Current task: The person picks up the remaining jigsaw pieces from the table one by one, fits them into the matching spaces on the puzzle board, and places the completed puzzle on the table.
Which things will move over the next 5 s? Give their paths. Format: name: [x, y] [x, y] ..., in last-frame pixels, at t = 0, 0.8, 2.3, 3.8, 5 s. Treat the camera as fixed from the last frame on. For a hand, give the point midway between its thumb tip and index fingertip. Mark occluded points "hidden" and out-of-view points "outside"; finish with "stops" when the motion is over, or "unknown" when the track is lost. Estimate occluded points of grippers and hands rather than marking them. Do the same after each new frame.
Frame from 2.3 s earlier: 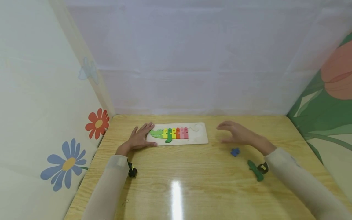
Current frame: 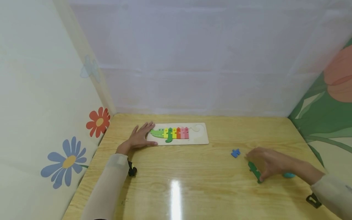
dark green crocodile leg puzzle piece: [255, 172] [256, 172] [254, 169] [243, 151] [226, 144]
right hand: [246, 168] [247, 173] [243, 171] [234, 152] [218, 144]

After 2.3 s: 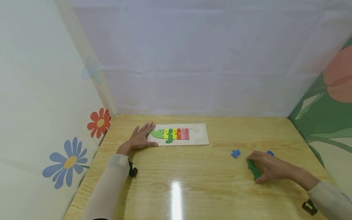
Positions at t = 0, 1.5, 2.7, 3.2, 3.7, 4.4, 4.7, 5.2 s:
dark green crocodile leg puzzle piece: [254, 169] [243, 151] [227, 144] [220, 141] [213, 139] [206, 136] [203, 135] [199, 134]
right hand: [243, 171] [234, 152] [218, 144] [211, 142] [205, 139] [198, 136] [195, 136] [190, 134]

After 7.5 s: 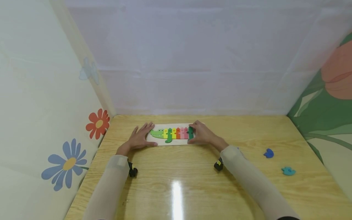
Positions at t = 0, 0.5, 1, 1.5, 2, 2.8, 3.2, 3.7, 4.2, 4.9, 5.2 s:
right hand: [182, 134] [182, 134] [182, 135] [183, 135] [184, 133] [190, 131] [194, 132] [204, 133] [211, 136] [221, 142] [226, 145]

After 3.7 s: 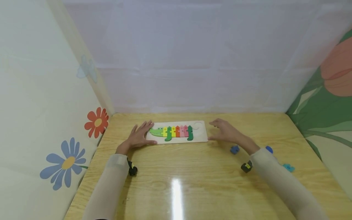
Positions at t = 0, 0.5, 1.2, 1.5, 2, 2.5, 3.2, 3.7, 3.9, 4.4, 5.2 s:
small blue jigsaw piece: [235, 150] [235, 150] [235, 150] [235, 150] [235, 150] [235, 150] [235, 149] [233, 148] [232, 148] [231, 148] [226, 144]
right hand: [203, 131] [211, 134] [221, 139] [225, 142] [228, 147] [228, 150] [228, 150] [226, 149] [226, 149] [224, 148] [221, 144]

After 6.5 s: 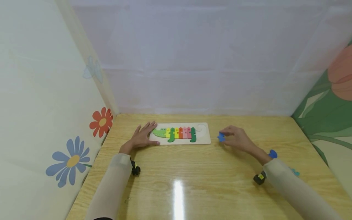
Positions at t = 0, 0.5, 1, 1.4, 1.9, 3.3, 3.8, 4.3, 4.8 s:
small blue jigsaw piece: [221, 137] [217, 135] [214, 133] [211, 132] [207, 131] [200, 132] [198, 133] stops
right hand: [215, 138] [211, 135] [207, 133] [205, 132] [201, 132] [193, 132] [192, 133] stops

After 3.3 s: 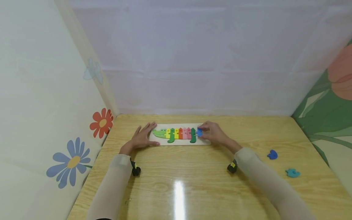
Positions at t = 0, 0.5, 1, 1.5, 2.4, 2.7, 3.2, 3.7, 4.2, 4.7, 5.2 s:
right hand: [193, 133] [192, 134] [191, 135] [191, 135] [191, 135] [191, 134] [193, 135] [199, 136] [206, 138] [213, 139] [220, 141]

